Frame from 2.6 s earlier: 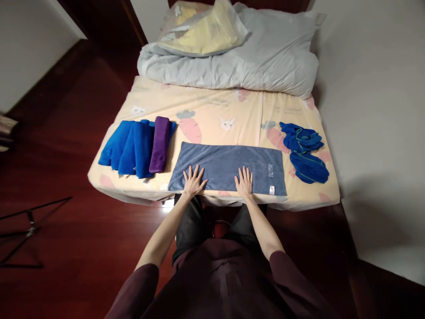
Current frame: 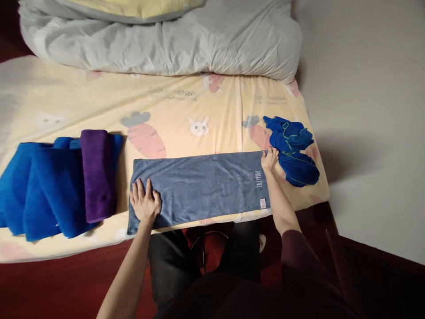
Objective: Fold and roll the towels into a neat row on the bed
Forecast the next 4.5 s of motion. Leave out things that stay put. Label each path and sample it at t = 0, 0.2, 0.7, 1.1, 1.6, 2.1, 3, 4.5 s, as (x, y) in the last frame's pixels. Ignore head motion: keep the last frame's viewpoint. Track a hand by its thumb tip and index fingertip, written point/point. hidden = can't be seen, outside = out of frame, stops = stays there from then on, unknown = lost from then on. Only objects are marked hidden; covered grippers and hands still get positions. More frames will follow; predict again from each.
left hand: (156, 193)/(149, 178) (157, 193)/(150, 179) (144, 165)/(148, 159) (140, 155)/(142, 155) (158, 168)/(154, 157) (150, 186)/(146, 173) (139, 231)/(141, 216) (176, 251)/(173, 238)
right hand: (264, 152)/(264, 149) (256, 158)/(258, 151) (253, 160)/(258, 153) (252, 161)/(257, 153) (252, 161)/(258, 152) (256, 167)/(259, 158) (267, 215)/(267, 203) (255, 235)/(254, 225)

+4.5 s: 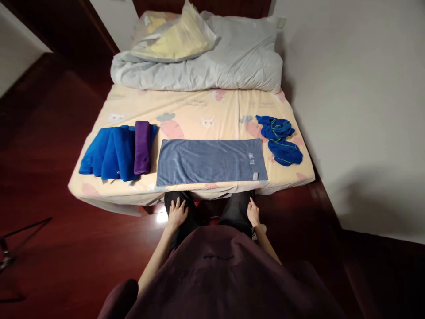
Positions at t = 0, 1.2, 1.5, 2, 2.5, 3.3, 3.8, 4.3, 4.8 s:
gray-blue towel: (212, 161) (212, 161) (212, 161) (212, 161) (212, 161) (212, 161) (212, 159) (209, 152) (191, 128)
left hand: (187, 208)/(185, 201) (217, 184)/(217, 184) (215, 180)/(218, 178) (216, 183)/(218, 180) (212, 180)/(218, 177) (213, 183)/(217, 180) (213, 186)/(215, 182) (172, 165)/(175, 169) (120, 95)/(122, 106)
right hand: (250, 203)/(249, 197) (250, 204)/(250, 198) (250, 204)/(250, 198) (249, 203)/(249, 199) (216, 152)/(214, 150) (213, 141)/(213, 138) (213, 133)/(213, 132) (213, 110)/(217, 110) (232, 103)/(238, 95)

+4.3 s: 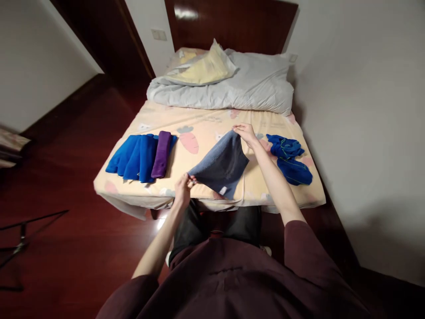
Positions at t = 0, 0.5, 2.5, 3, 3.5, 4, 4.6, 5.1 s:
gray-blue towel: (221, 164) (209, 143) (218, 163) (218, 171) (216, 177) stops
left hand: (188, 172)/(189, 177) (161, 113)/(159, 121) (193, 179)/(188, 174) (196, 189)/(192, 190) (195, 197)/(190, 197) (198, 178)/(194, 179) (199, 157)/(199, 157) (197, 150)/(197, 151)
right hand: (229, 128)/(233, 128) (248, 125)/(253, 118) (242, 182)/(247, 183) (237, 190)/(244, 193) (238, 197)/(246, 199) (237, 179)/(243, 181) (236, 157)/(238, 158) (235, 152)/(237, 153)

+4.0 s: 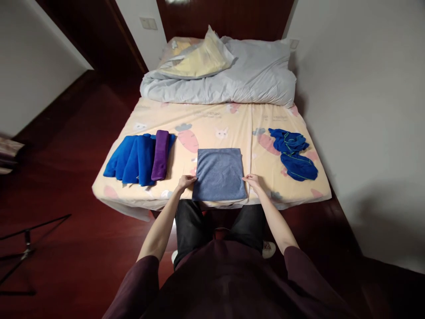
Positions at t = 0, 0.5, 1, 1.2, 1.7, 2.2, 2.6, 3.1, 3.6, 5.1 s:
left hand: (200, 178)/(196, 179) (200, 156)/(199, 156) (197, 148)/(197, 150) (197, 146)/(196, 148) (200, 153)/(199, 154) (210, 156)/(208, 148) (208, 156)/(204, 149) (203, 194)/(200, 184) (195, 191)/(193, 187) (207, 160)/(204, 153)
right hand: (240, 178)/(246, 179) (238, 154)/(239, 155) (237, 148)/(238, 150) (237, 146)/(237, 147) (235, 154)/(237, 152) (224, 157)/(224, 150) (230, 153)/(233, 147) (237, 188)/(237, 178) (242, 189)/(244, 185) (233, 159)/(235, 153)

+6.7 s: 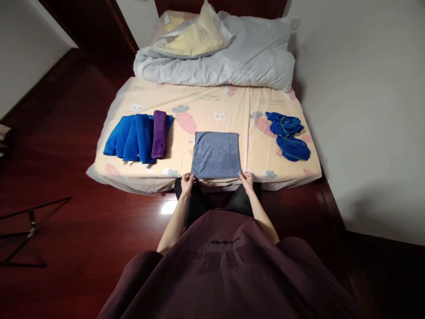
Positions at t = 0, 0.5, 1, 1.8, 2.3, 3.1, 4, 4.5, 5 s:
left hand: (194, 173)/(191, 173) (196, 176)/(194, 170) (196, 169)/(195, 167) (191, 166)/(192, 170) (191, 165)/(192, 169) (192, 165)/(192, 169) (197, 176)/(200, 165) (193, 173)/(199, 168) unknown
right hand: (239, 173)/(243, 172) (237, 175)/(238, 170) (239, 170)/(239, 168) (238, 165)/(242, 171) (239, 166)/(243, 172) (238, 166)/(238, 170) (233, 174)/(232, 165) (240, 173)/(233, 167) (237, 167)/(238, 168)

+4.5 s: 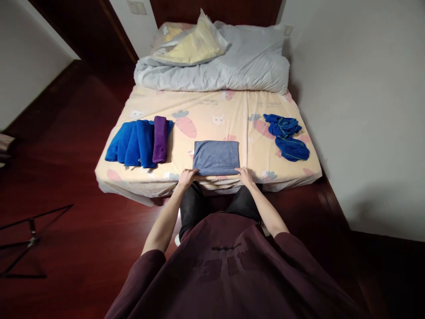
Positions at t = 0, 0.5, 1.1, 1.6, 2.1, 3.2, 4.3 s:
right hand: (240, 174)/(233, 169) (237, 169)/(238, 170) (237, 169)/(241, 173) (238, 170)/(241, 173) (238, 171)/(240, 173) (236, 177)/(234, 170) (239, 169)/(239, 167)

